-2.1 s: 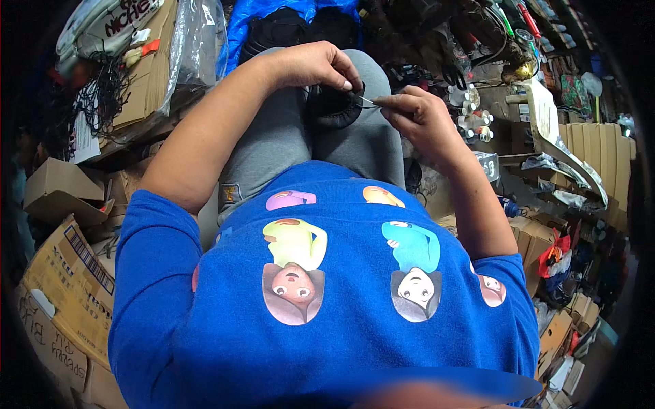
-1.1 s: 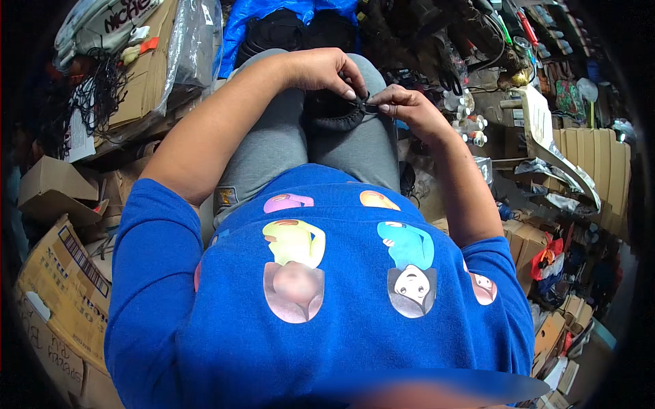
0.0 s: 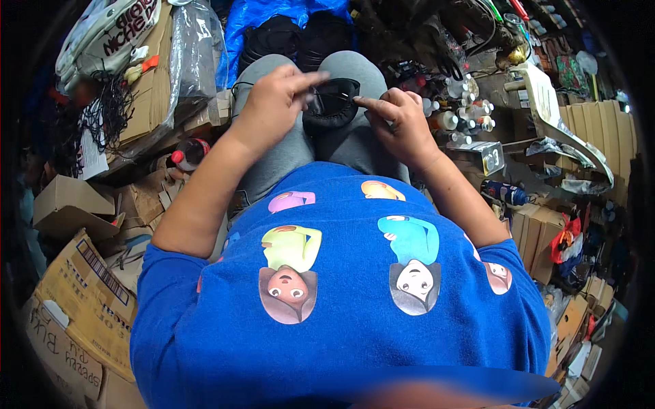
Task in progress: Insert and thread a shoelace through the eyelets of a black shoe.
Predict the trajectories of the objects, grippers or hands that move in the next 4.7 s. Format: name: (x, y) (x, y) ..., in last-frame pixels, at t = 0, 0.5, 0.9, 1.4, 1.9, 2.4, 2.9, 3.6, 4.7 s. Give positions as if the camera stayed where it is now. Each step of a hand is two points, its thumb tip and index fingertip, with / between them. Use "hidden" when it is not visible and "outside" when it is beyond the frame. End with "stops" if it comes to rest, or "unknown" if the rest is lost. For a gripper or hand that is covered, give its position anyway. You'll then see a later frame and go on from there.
black shoelace: (348, 97) (346, 98) (346, 98) (353, 98) (350, 98) (356, 96) (366, 96) (344, 92) (334, 94)
left hand: (302, 100)/(318, 90) (315, 98)/(333, 89) (315, 99)/(332, 91) (327, 100)/(340, 89) (341, 102)/(342, 93) (325, 99)/(327, 92) (338, 95)/(339, 90) (240, 91)/(243, 87) (51, 130)/(41, 137)
right hand: (376, 115)/(360, 101) (383, 108)/(360, 97) (387, 104)/(362, 96) (374, 112)/(359, 98) (360, 102)/(357, 93) (373, 97)/(374, 96) (402, 68)/(406, 63) (429, 86)/(425, 83) (524, 169)/(523, 162)

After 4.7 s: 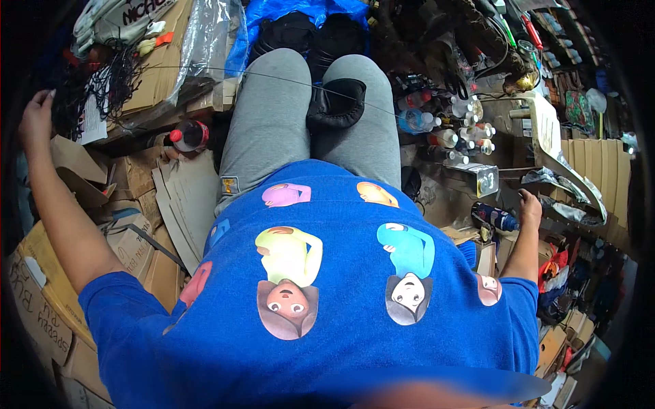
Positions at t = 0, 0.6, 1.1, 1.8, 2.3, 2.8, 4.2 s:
black shoelace: (338, 93) (364, 99) (361, 104) (367, 117) (335, 99) (336, 97) (368, 108)
left hand: (59, 89)/(48, 94) (348, 96)/(350, 86) (351, 99)/(356, 95) (344, 104)/(358, 100) (285, 101)/(289, 90) (295, 29)/(288, 55) (358, 97)/(360, 84)
right hand: (517, 196)/(517, 188) (381, 99)/(373, 89) (372, 113)/(364, 103) (377, 106)/(366, 104) (367, 120)/(371, 107) (427, 77)/(421, 107) (368, 107)/(375, 118)

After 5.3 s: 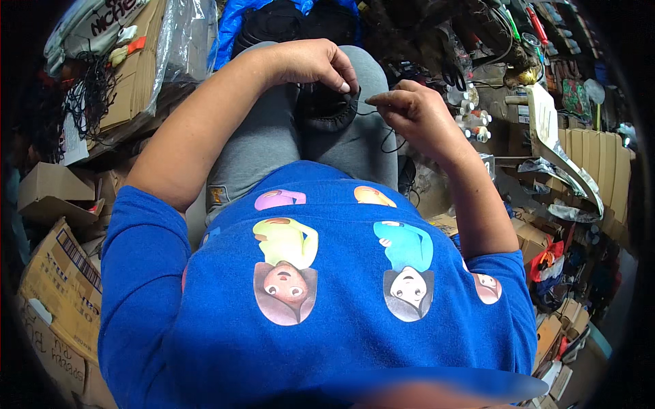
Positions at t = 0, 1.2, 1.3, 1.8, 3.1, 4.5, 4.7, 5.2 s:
black shoe: (327, 105) (326, 106) (328, 106) (330, 109) (335, 114) (353, 115) (334, 103) (334, 103)
black shoelace: (370, 111) (358, 107) (351, 103) (342, 98) (354, 109) (351, 98) (323, 100) (275, 83)
left hand: (345, 92)/(353, 89) (332, 84)/(344, 76) (306, 91)/(320, 83) (303, 99)/(324, 90) (332, 99)/(335, 90) (323, 100)/(331, 94) (265, 104)/(281, 96) (335, 140)/(336, 141)
right hand: (388, 116)/(373, 101) (365, 110)/(362, 100) (371, 120)/(364, 105) (385, 115)/(361, 99) (359, 108)/(363, 104) (372, 102)/(373, 97) (391, 103)/(388, 101) (380, 77)/(364, 85)

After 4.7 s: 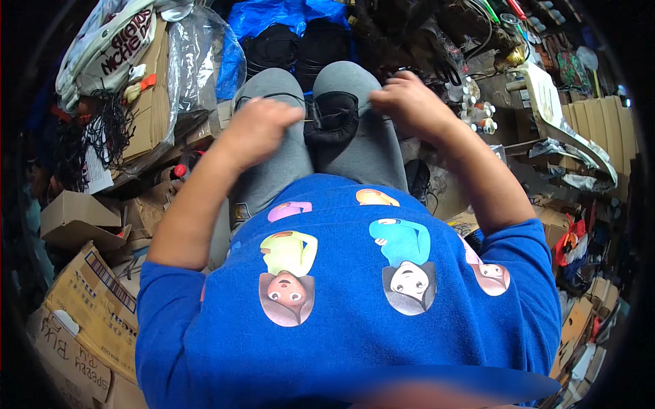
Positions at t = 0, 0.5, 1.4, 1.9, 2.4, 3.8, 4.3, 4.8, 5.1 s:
black shoe: (332, 118) (332, 118) (323, 125) (326, 125) (327, 124) (327, 120) (320, 113) (314, 113) (339, 106)
black shoelace: (325, 116) (277, 105) (357, 112) (356, 112) (343, 116) (364, 111) (242, 136) (234, 135) (351, 111)
left hand: (273, 125)/(286, 116) (335, 147)/(338, 149) (336, 106)/(340, 94) (340, 113)/(348, 106) (333, 113)/(346, 102) (292, 134)/(301, 115) (320, 158)/(322, 140) (310, 144)/(317, 128) (326, 138)/(333, 124)
right hand: (389, 109)/(386, 107) (367, 86)/(356, 96) (371, 104)/(365, 95) (367, 117)/(360, 110) (363, 114)/(351, 112) (390, 84)/(378, 62) (343, 126)/(356, 117) (332, 113)/(347, 103) (361, 102)/(372, 106)

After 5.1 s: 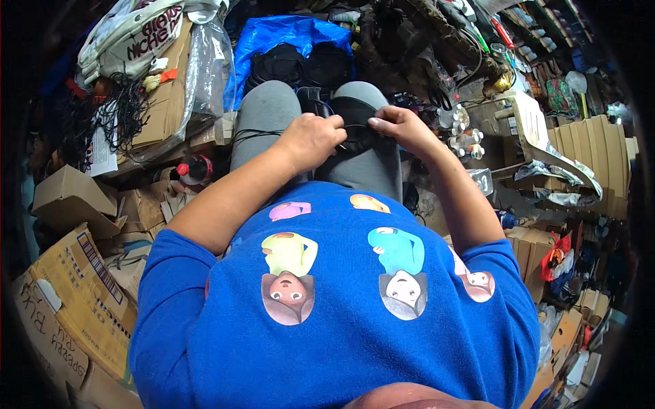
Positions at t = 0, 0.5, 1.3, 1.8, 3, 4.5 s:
black shoe: (343, 121) (336, 134) stops
left hand: (328, 150)/(336, 137) (348, 113)/(348, 102) (350, 115)/(358, 112) (346, 123)/(359, 116) (325, 120)/(337, 116) (334, 126)/(335, 119)
right hand: (363, 118)/(372, 123) (370, 131)/(383, 138) (376, 127)/(368, 119) (376, 127)/(368, 121) (374, 139)/(358, 127) (357, 126)/(362, 123)

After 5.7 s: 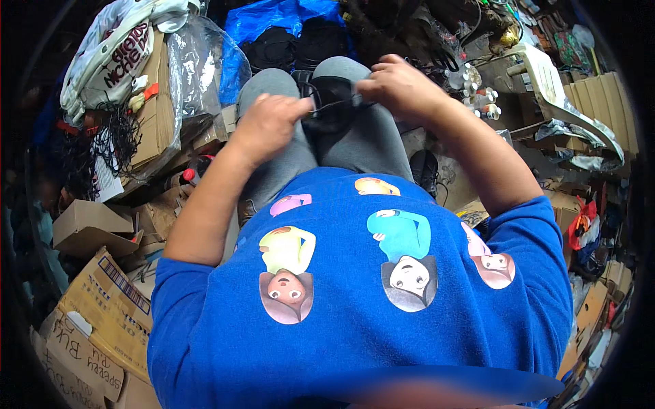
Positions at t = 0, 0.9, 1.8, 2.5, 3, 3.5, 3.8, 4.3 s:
black shoelace: (333, 104) (318, 106) (354, 103) (343, 107) (327, 104) (337, 101) (347, 102) (347, 102)
left hand: (283, 117)/(295, 110) (49, 166)/(42, 168) (339, 102)/(342, 96) (333, 105)/(344, 95) (235, 87)/(231, 105) (184, 63)/(202, 77) (295, 81)/(297, 70) (349, 93)/(346, 85)
right hand: (379, 95)/(377, 93) (512, 142)/(511, 137) (364, 100)/(356, 95) (359, 107)/(346, 103) (499, 86)/(483, 73) (466, 120)/(451, 124) (406, 71)/(400, 67) (392, 104)/(410, 112)

